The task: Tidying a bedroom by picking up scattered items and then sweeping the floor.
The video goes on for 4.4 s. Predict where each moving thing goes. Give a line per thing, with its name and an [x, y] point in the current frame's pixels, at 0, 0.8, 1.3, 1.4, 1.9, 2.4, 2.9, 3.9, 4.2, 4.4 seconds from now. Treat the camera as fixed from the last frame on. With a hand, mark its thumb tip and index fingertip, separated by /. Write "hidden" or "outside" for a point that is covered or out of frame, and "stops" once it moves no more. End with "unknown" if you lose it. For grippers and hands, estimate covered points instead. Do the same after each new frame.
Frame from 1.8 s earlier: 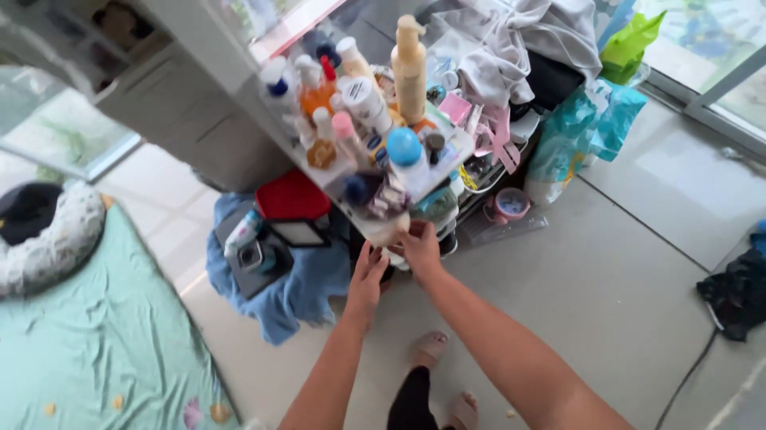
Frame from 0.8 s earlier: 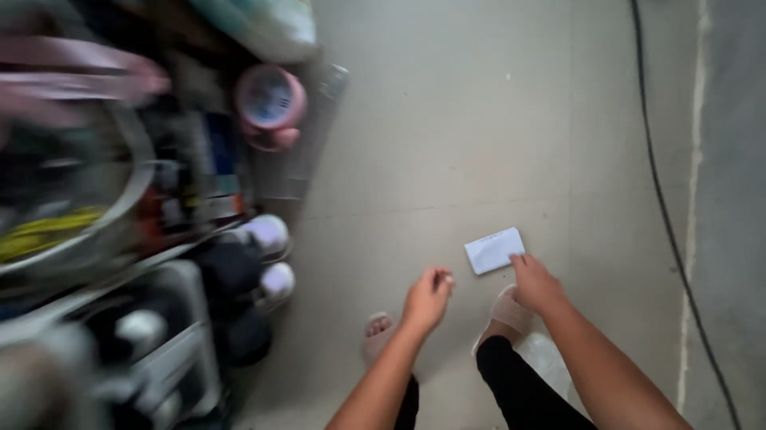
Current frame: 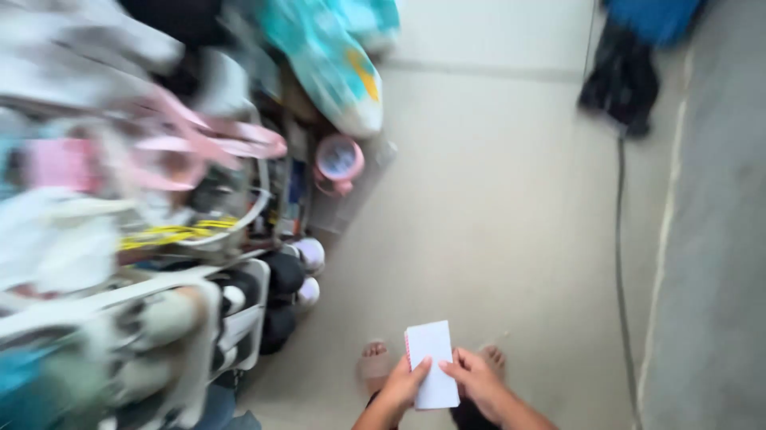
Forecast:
small pink spiral notebook: [431, 364] [410, 311] [293, 109] [254, 98] outside outside hidden hidden hidden hidden
left hand: [431, 356]/[422, 346] [390, 307]/[423, 286] [254, 78]/[260, 76] [202, 67]/[196, 56] [111, 236]/[105, 252] outside outside outside outside outside
right hand: [445, 359]/[445, 362] [461, 356]/[446, 268] [308, 103]/[312, 95] [248, 67]/[257, 65] [125, 37]/[150, 51] outside/[262, 428] outside outside outside outside

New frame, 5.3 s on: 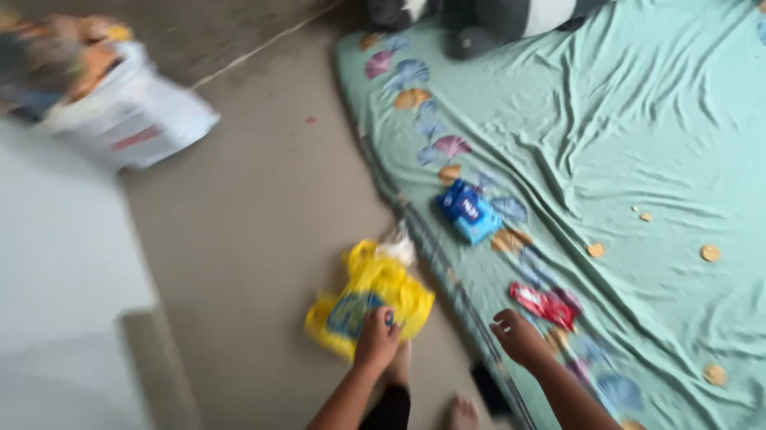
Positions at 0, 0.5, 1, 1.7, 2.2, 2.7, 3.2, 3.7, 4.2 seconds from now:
blue wet wipes pack: [468, 211] [466, 207] [436, 309] [445, 386] outside outside outside outside outside
small clear plastic bag with whitish contents: [396, 246] [401, 245] [413, 285] [433, 354] hidden hidden hidden hidden hidden
black smartphone: [490, 388] [490, 388] [490, 388] [477, 391] outside outside outside hidden outside
left hand: [399, 322]/[392, 308] [402, 258]/[408, 242] [439, 305]/[429, 309] [445, 390]/[436, 379] unknown
right hand: [488, 325]/[495, 318] [457, 231]/[487, 204] [450, 333]/[459, 329] [485, 396]/[488, 413] unknown

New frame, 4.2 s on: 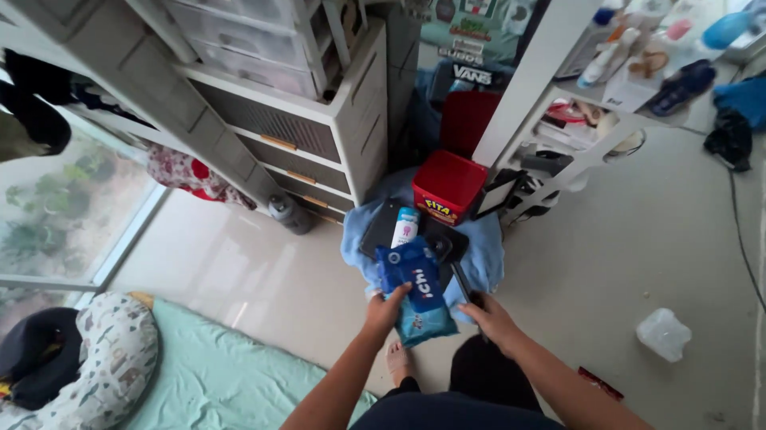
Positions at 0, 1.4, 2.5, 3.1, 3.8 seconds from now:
blue wet wipes pack: [415, 290] [433, 229] [476, 162] stops
small clear plastic bag with whitish contents: hidden [401, 232] [458, 213] [442, 201] hidden
black smartphone: [463, 284] [463, 216] [475, 195] hidden hidden
left hand: [407, 285]/[402, 284] [428, 234]/[423, 243] [454, 220]/[465, 215] [428, 231]/[429, 241] [272, 303]/[247, 280]
right hand: [460, 300]/[464, 294] [460, 223]/[462, 216] [471, 199]/[476, 183] [443, 222]/[444, 212] [237, 280]/[226, 324]

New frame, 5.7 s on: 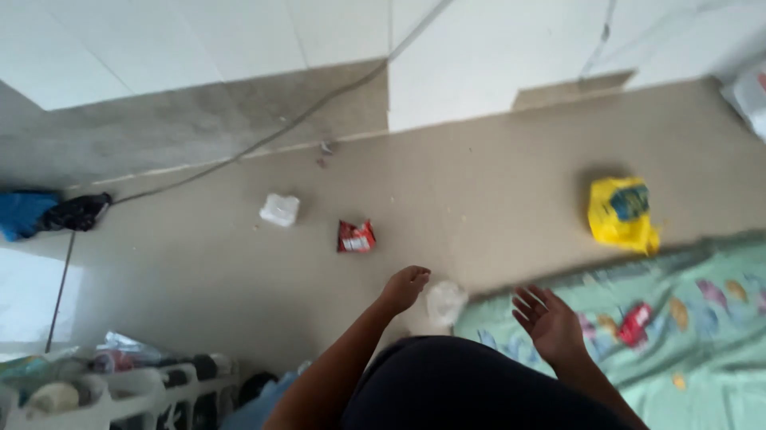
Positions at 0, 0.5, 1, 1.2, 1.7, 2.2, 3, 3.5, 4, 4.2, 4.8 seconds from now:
blue plastic broom: [24, 211] [24, 211] [24, 211] [24, 211] [24, 211] [24, 211] outside outside outside outside outside
left hand: [427, 276]/[427, 275] [360, 184]/[362, 183] [266, 155]/[266, 156] [231, 163]/[231, 164] [60, 152]/[69, 156] outside outside outside outside outside outside/[17, 111]
right hand: [548, 290]/[530, 287] [451, 158]/[440, 164] [306, 90]/[301, 101] [250, 95]/[247, 106] [89, 89]/[90, 101] outside outside outside outside outside outside

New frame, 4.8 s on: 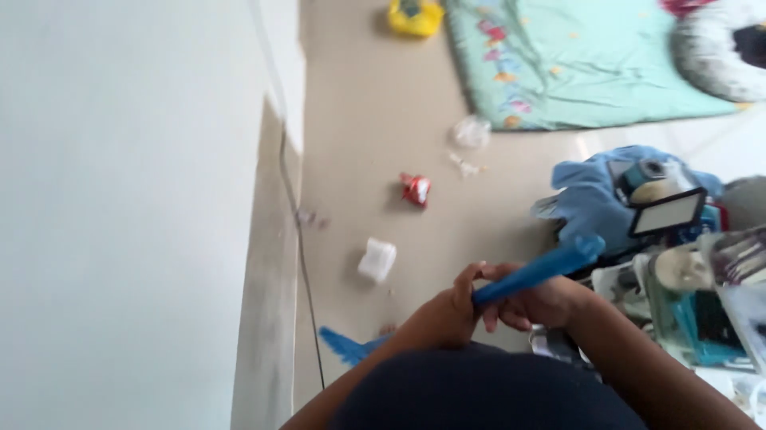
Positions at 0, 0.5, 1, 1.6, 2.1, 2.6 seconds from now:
blue plastic broom: [473, 299] [575, 121] [648, 28] outside outside outside
left hand: [474, 311]/[468, 265] [520, 134]/[532, 110] [592, 46]/[595, 37] outside outside outside
right hand: [489, 259]/[474, 298] [611, 125]/[588, 126] [661, 36]/[655, 40] outside/[765, 2] outside outside

